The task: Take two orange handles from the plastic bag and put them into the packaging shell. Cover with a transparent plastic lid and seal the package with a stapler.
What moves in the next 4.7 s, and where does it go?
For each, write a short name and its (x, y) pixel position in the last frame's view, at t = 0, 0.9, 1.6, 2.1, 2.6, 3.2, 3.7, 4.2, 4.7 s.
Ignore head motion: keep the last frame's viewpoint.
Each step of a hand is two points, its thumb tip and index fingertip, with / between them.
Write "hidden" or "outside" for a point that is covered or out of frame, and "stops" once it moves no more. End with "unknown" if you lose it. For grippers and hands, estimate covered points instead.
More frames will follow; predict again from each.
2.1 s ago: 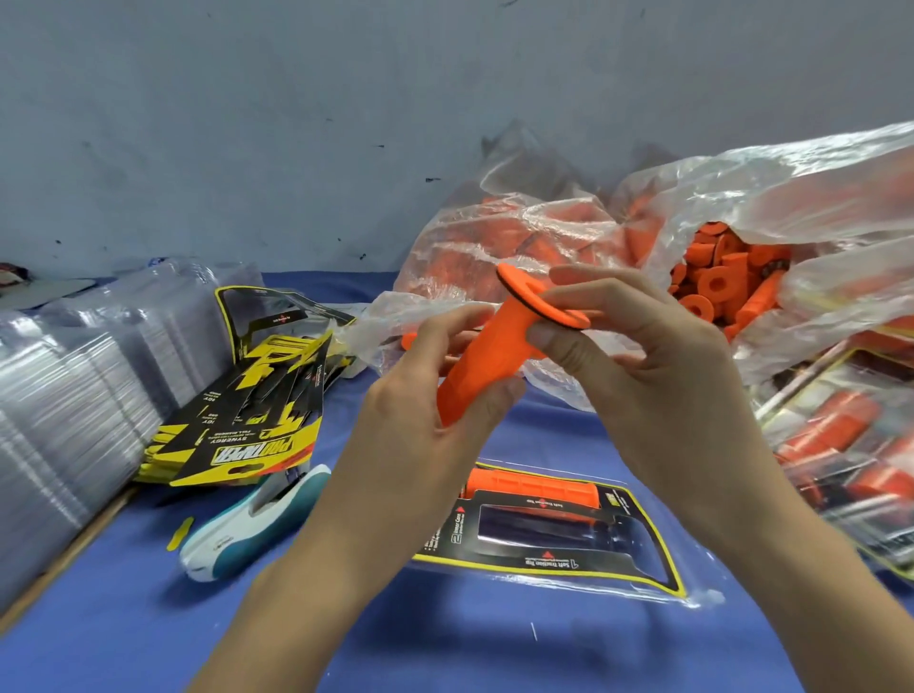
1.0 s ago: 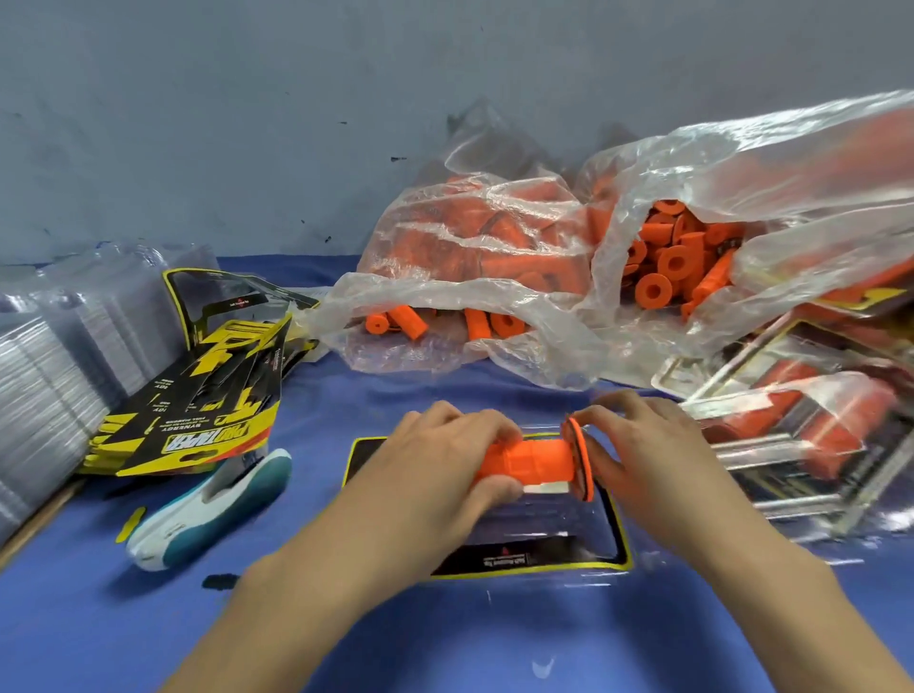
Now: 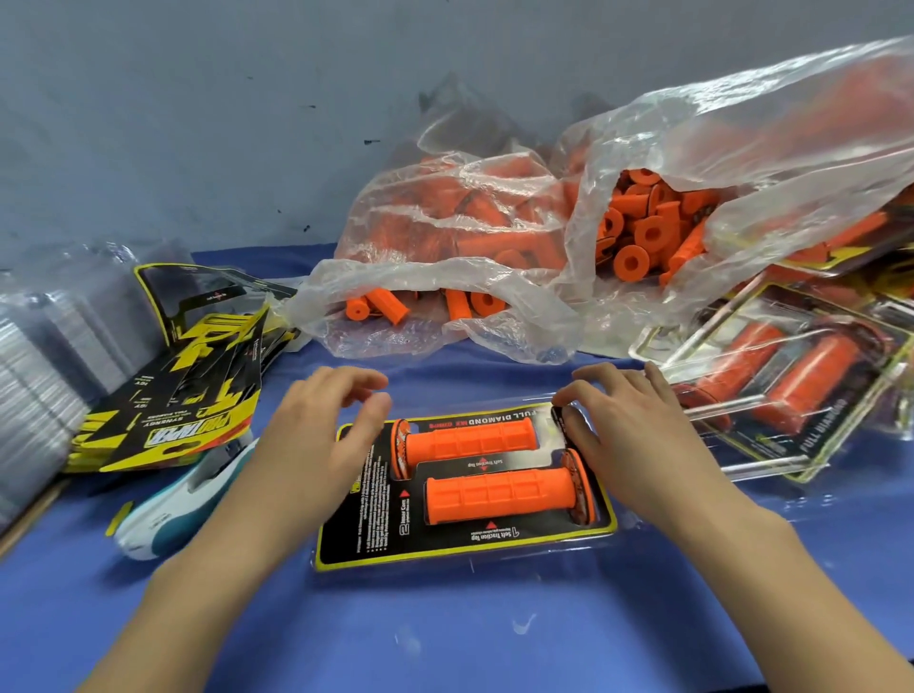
packaging shell with black and yellow card: (460, 486) (454, 489) (450, 493) (435, 485) (426, 483) (428, 479) (431, 473) (419, 479) (432, 466)
transparent plastic lid: (725, 433) (725, 433) (731, 430) (657, 435) (438, 453) (436, 429) (435, 446) stops
left hand: (386, 397)/(392, 383) (344, 459)/(335, 430) (341, 467)/(333, 475) (327, 460)/(322, 444) (324, 458)/(319, 465) (326, 457)/(328, 470) (318, 451)/(324, 469) (495, 524)/(485, 492) (522, 512)/(519, 508)
right hand: (568, 404)/(555, 397) (571, 417)/(565, 414) (753, 458)/(834, 416) (664, 450)/(698, 415) (492, 529)/(465, 508) (555, 524)/(545, 488) (599, 535)/(567, 507) (581, 516)/(562, 508) (566, 511)/(565, 513)

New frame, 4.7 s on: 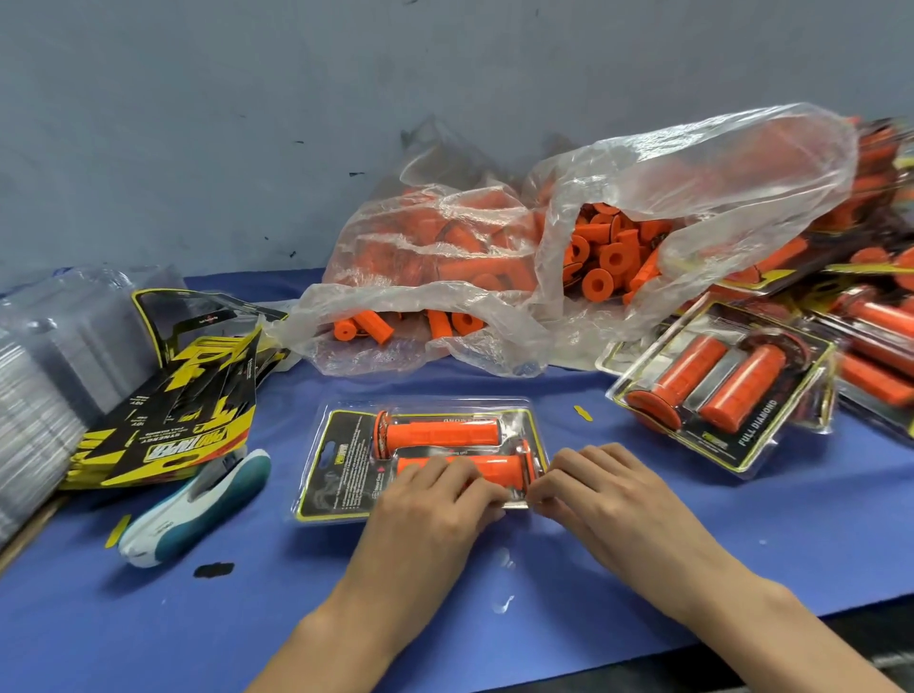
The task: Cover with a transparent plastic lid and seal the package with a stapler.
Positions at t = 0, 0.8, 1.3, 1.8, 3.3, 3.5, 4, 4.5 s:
orange handle grip: (478, 469) (472, 463) (462, 467) (473, 457) (473, 443) (474, 443) (454, 424) (441, 424)
orange handle grip: (440, 434) (448, 424) (430, 435) (450, 427) (426, 441) (428, 443) (413, 445) (408, 450)
packaging shell with black and yellow card: (420, 463) (442, 452) (427, 462) (450, 448) (451, 469) (451, 473) (445, 461) (441, 458)
transparent plastic lid: (420, 456) (444, 446) (431, 455) (456, 442) (458, 462) (458, 466) (448, 455) (444, 452)
left hand: (501, 505)/(498, 502) (404, 509)/(395, 514) (450, 497)/(447, 506) (372, 493)/(356, 504) (378, 519)/(394, 505) (377, 523)/(393, 510) (410, 527)/(416, 510) (446, 504)/(448, 518)
right hand: (540, 504)/(539, 505) (546, 502)/(507, 498) (548, 500)/(511, 501) (559, 474)/(549, 475) (501, 501)/(494, 500) (504, 499)/(505, 495) (480, 529)/(469, 513) (488, 533)/(478, 525)

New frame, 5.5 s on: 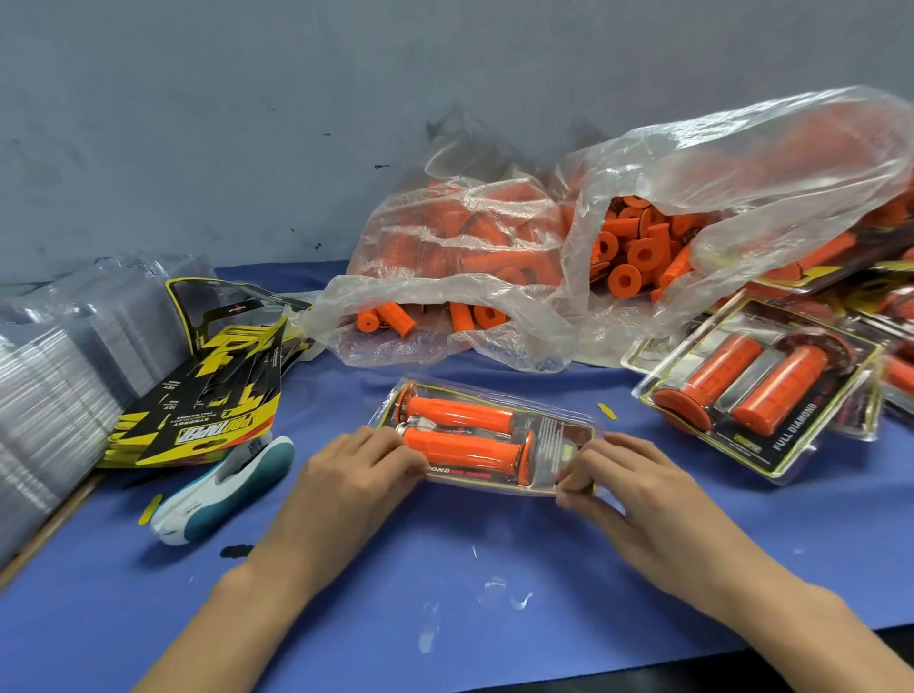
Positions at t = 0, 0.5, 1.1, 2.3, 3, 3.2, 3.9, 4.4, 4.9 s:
orange handle grip: (457, 414) (474, 428) (485, 435) (470, 446) (487, 444) (486, 445) (474, 453) stops
orange handle grip: (466, 451) (494, 464) (516, 470) (502, 485) (536, 469) (538, 469) (542, 457) (541, 455) (539, 448)
packaging shell with black and yellow card: (488, 440) (519, 448) (533, 450) (522, 464) (542, 458) (542, 460) (527, 454) (524, 452) (519, 448)
transparent plastic lid: (488, 436) (522, 444) (535, 445) (526, 460) (545, 453) (545, 456) (527, 450) (524, 449) (519, 445)
left hand: (415, 464)/(412, 470) (457, 494)/(456, 494) (450, 497)/(449, 494) (393, 457)/(389, 491) (409, 450)/(400, 476) (410, 494)/(422, 472) (421, 487)/(422, 493) (419, 490)/(414, 488) (429, 496)/(427, 489)
right hand: (565, 490)/(581, 496) (531, 490)/(533, 502) (516, 504)/(518, 512) (494, 515)/(498, 524) (450, 533)/(451, 534) (455, 533)/(456, 531) (467, 536)/(482, 539) (467, 520)/(464, 521) (454, 505)/(464, 515)

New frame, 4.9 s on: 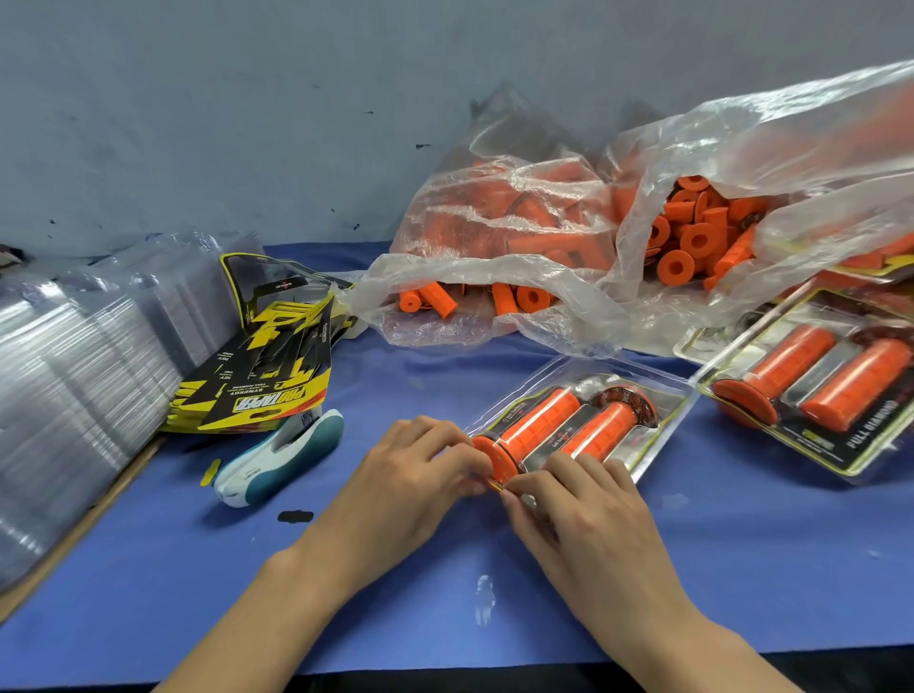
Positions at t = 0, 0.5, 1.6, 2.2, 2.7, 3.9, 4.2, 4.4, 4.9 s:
orange handle grip: (531, 430) (523, 435) (521, 436) (483, 433) (480, 418) (476, 406) stops
orange handle grip: (600, 433) (588, 441) (586, 442) (536, 456) (524, 450) (484, 444) stops
packaging shell with black and yellow card: (578, 432) (569, 435) (568, 436) (533, 445) (535, 434) (509, 431) stops
transparent plastic lid: (578, 429) (569, 432) (567, 433) (536, 442) (538, 431) (512, 428) stops
teal and white stapler: (278, 457) (278, 457) (278, 457) (278, 457) (278, 457) (292, 427) (311, 486) (349, 519) (401, 507)
left hand: (484, 474)/(480, 468) (491, 470)/(477, 470) (468, 482)/(463, 473) (416, 465)/(417, 462) (495, 496)/(491, 486) (328, 434)/(280, 396) (357, 416)/(384, 451) (398, 454)/(420, 504) (437, 435)/(466, 482)
right hand: (513, 485)/(520, 495) (511, 492)/(515, 502) (509, 498)/(516, 506) (560, 483)/(561, 486) (519, 483)/(510, 476) (529, 483)/(496, 473) (534, 476)/(499, 464) (537, 476)/(503, 460) (529, 480)/(498, 464)

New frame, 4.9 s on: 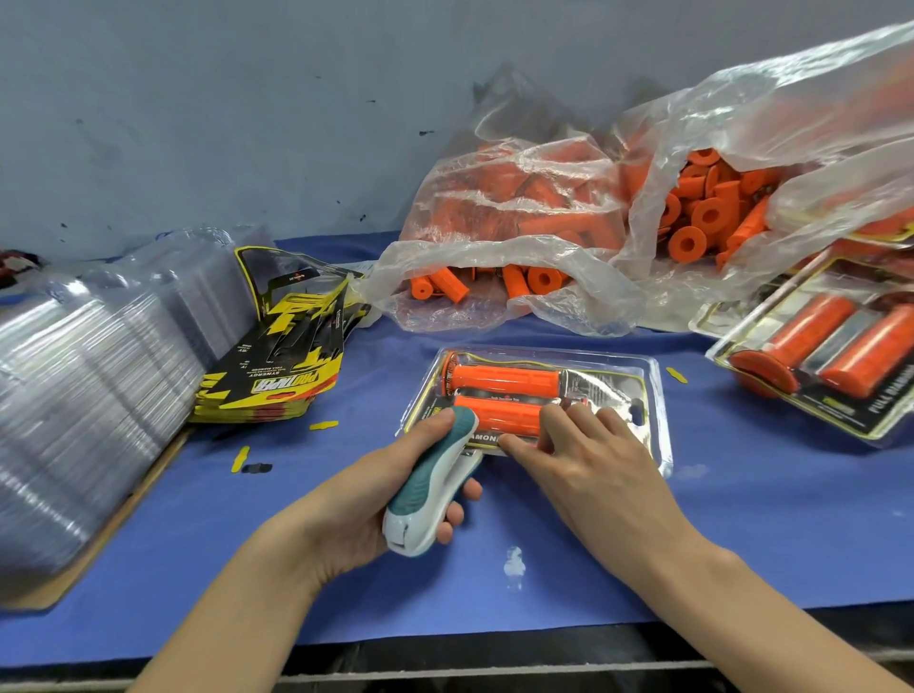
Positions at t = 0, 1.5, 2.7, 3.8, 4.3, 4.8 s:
orange handle grip: (503, 380) (503, 380) (503, 380) (506, 402) (504, 404) (481, 410)
orange handle grip: (510, 417) (510, 417) (510, 417) (542, 444) (545, 445) (538, 411)
packaging shell with black and yellow card: (534, 406) (549, 414) (554, 406) (556, 425) (559, 426) (515, 416)
transparent plastic lid: (537, 403) (552, 411) (557, 403) (555, 416) (559, 417) (518, 412)
teal and white stapler: (431, 481) (445, 499) (295, 451) stops
left hand: (462, 412)/(491, 458) (476, 424)/(492, 476) (429, 412)/(421, 407) (441, 437)/(440, 456) (429, 407)/(438, 407) (430, 471)/(417, 485)
right hand: (552, 455)/(521, 440) (492, 463)/(477, 433) (509, 456)/(510, 459) (527, 496)/(505, 491) (517, 516)/(490, 516) (599, 472)/(566, 457)

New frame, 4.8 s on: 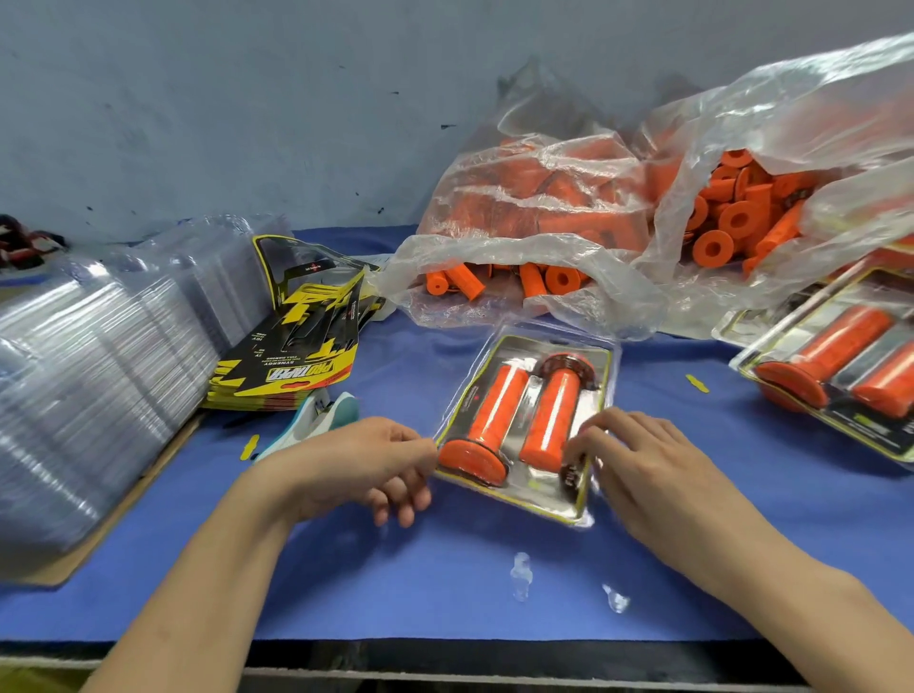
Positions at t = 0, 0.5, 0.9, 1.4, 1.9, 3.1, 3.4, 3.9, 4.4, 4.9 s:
orange handle grip: (494, 412) (524, 412) (529, 422) (553, 416) (553, 408) (560, 406) (567, 406) (623, 424) (600, 441) (599, 437)
orange handle grip: (553, 414) (578, 400) (579, 394) (578, 378) (560, 368) (555, 368) (560, 369) (593, 384) (566, 394) (563, 393)
packaging shell with black and yellow card: (528, 419) (551, 407) (550, 408) (549, 398) (534, 394) (530, 391) (540, 392) (591, 413) (569, 426) (565, 425)
transparent plastic lid: (531, 414) (554, 405) (551, 405) (552, 395) (536, 391) (532, 389) (540, 389) (594, 410) (572, 424) (568, 422)
left hand: (439, 470)/(425, 483) (496, 479)/(491, 507) (505, 435)/(509, 453) (515, 424)/(525, 438) (445, 396)/(453, 407) (476, 401)/(481, 412) (466, 397)/(475, 403) (492, 427)/(508, 440) (456, 369)/(459, 373) (439, 366)/(426, 354)
right hand: (613, 480)/(579, 463) (558, 496)/(551, 485) (586, 485)/(577, 496) (584, 469)/(602, 489) (635, 471)/(623, 456) (630, 448)/(616, 449) (651, 446)/(638, 449) (569, 467)/(554, 452) (555, 493)/(534, 477) (552, 486)/(532, 470)

